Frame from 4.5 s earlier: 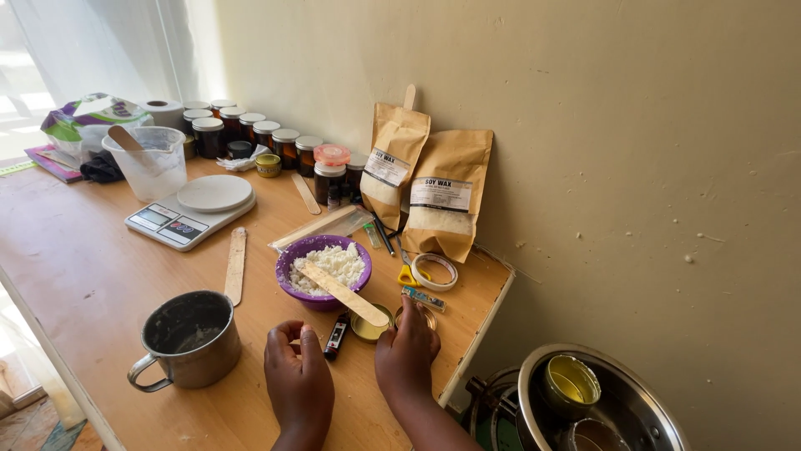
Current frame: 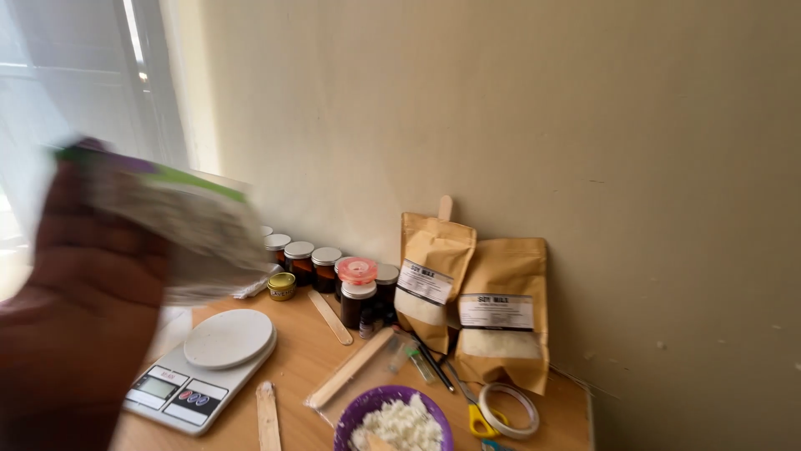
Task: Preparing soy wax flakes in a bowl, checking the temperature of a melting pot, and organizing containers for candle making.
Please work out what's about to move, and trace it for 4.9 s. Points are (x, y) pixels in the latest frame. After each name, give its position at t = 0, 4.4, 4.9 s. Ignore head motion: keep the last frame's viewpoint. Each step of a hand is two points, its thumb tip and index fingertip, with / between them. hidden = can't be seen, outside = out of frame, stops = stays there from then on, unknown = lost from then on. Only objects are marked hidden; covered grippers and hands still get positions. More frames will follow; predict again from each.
right hand: (272, 412)/(276, 428) outside outside

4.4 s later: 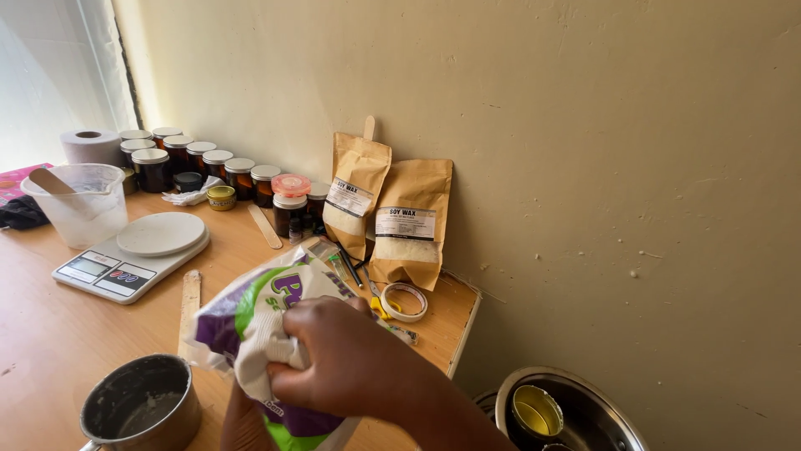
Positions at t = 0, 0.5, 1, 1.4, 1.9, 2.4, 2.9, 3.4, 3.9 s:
green and purple plastic napkin pack: hidden hidden hidden (327, 320) (262, 199) (252, 214) (228, 229) (249, 224) (234, 227)
stack of white paper napkins: (263, 351) (254, 365) (423, 144) (419, 261) (338, 257) stops
right hand: (271, 381)/(282, 367) (282, 417)/(300, 398) (459, 173)/(453, 156) (383, 263)/(394, 279) (307, 217)/(324, 196) (309, 257)/(296, 248) (361, 329)/(347, 325) (413, 322)/(416, 316) (360, 303)/(363, 324)

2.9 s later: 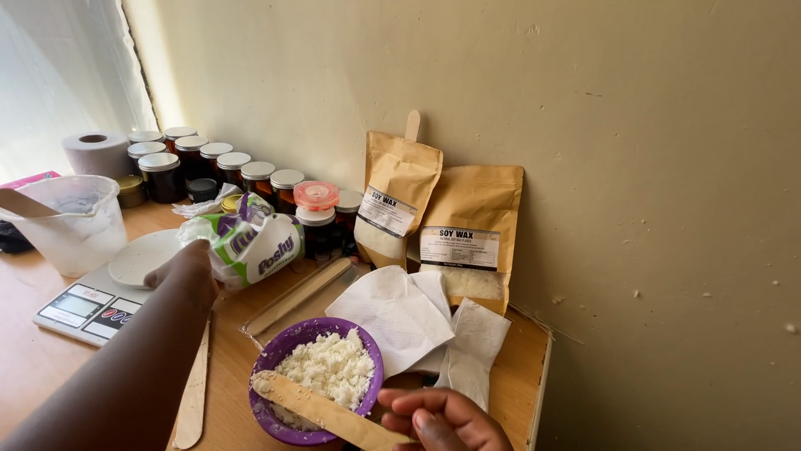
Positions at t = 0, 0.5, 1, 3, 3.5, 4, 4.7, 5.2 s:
green and purple plastic napkin pack: (247, 244) (269, 245) (250, 248) stops
stack of white paper napkins: (390, 316) (390, 316) (390, 316) outside outside outside outside outside
left hand: (206, 239)/(160, 283) (241, 208)/(196, 213) outside/(376, 435) unknown
right hand: (420, 416)/(399, 406) (481, 388)/(483, 376) (411, 363)/(415, 390) outside outside outside outside outside

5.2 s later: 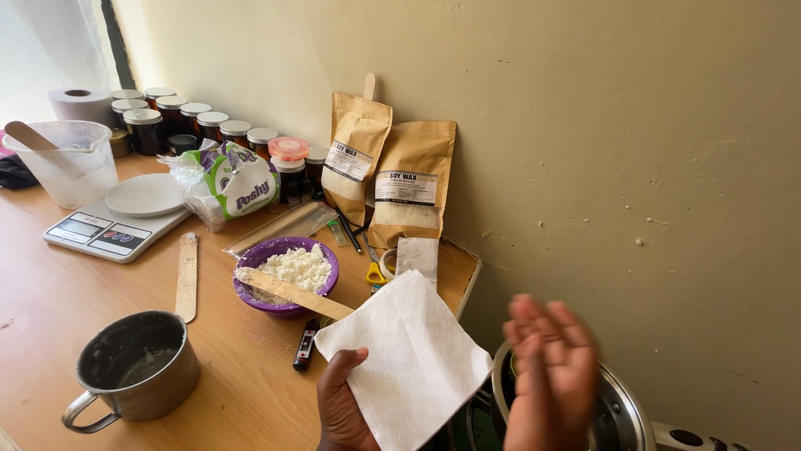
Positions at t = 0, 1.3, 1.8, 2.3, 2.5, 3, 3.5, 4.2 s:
stack of white paper napkins: (403, 357) (387, 360) (380, 353) (376, 349) (370, 345) (350, 328) (352, 295) (344, 235)
folded white paper napkin: (417, 258) (417, 258) (415, 274) (413, 266) (367, 237) hidden hidden hidden
left hand: (364, 350)/(379, 318) (386, 336)/(400, 310) (364, 315)/(369, 309) (334, 314)/(349, 316) (312, 317)/(354, 296) (314, 321)/(372, 325) (328, 315)/(317, 311) (356, 349)/(340, 341)
right hand: (537, 338)/(556, 311) (415, 373)/(416, 361) (436, 299)/(440, 302) (433, 292)/(440, 287) (403, 270)/(405, 264) (363, 394)/(367, 393) (374, 294)/(370, 273) (366, 273)/(339, 242)

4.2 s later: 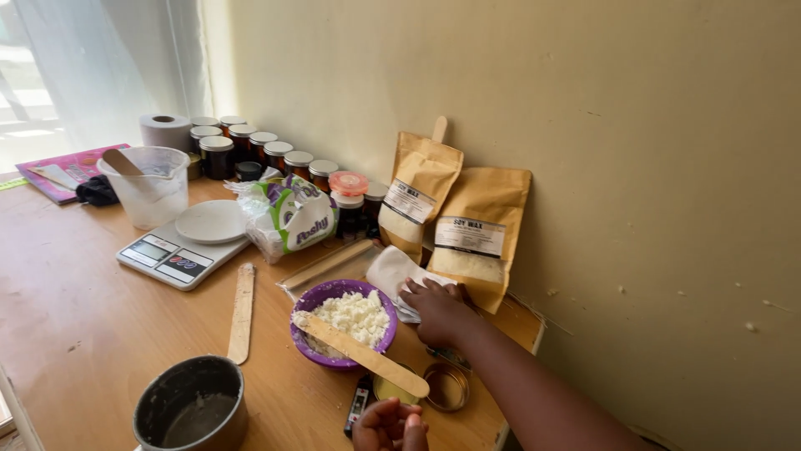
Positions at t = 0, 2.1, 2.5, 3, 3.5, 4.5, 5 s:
flat wooden stick: (360, 353) (360, 353) (360, 353) (360, 353) (336, 384) (264, 355) (263, 333)
clear bag of candle wicks: (329, 267) (405, 248) (413, 258) (426, 266) (426, 266) hidden hidden
left hand: (412, 416)/(395, 403) (450, 427)/(432, 413) (435, 429)/(420, 406) (343, 398)/(335, 384) (342, 374)/(349, 364) (301, 378)/(306, 359) (242, 296)/(226, 300)
right hand: (426, 326)/(398, 288) (405, 290)/(410, 260) (414, 293)/(410, 284) (434, 438)/(428, 426) (426, 439)/(417, 433) (362, 421)/(359, 419) (265, 377)/(291, 351)

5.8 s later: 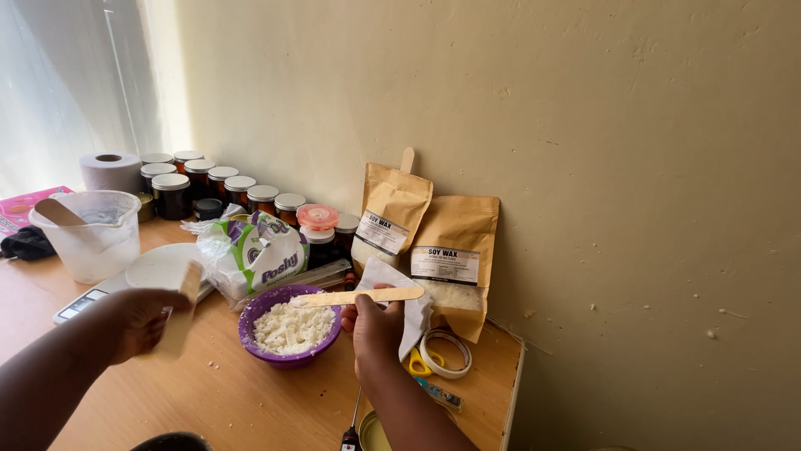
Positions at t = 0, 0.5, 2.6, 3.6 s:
flat wooden stick: (358, 297) (335, 303) (363, 310) (363, 310)
flat wooden stick: (180, 311) (235, 283) (233, 301) (233, 301)
metal mug: (171, 443) hidden (268, 417) (237, 381)
black digital probe thermometer: (350, 440) hidden (402, 438) outside
left hand: (190, 305)/(181, 308) (261, 298)/(238, 303) (225, 414)/outside (164, 447)/(167, 425)
right hand: (357, 299)/(366, 288) (328, 312)/(323, 304) (395, 448)/(392, 442) (396, 436)/(404, 393)

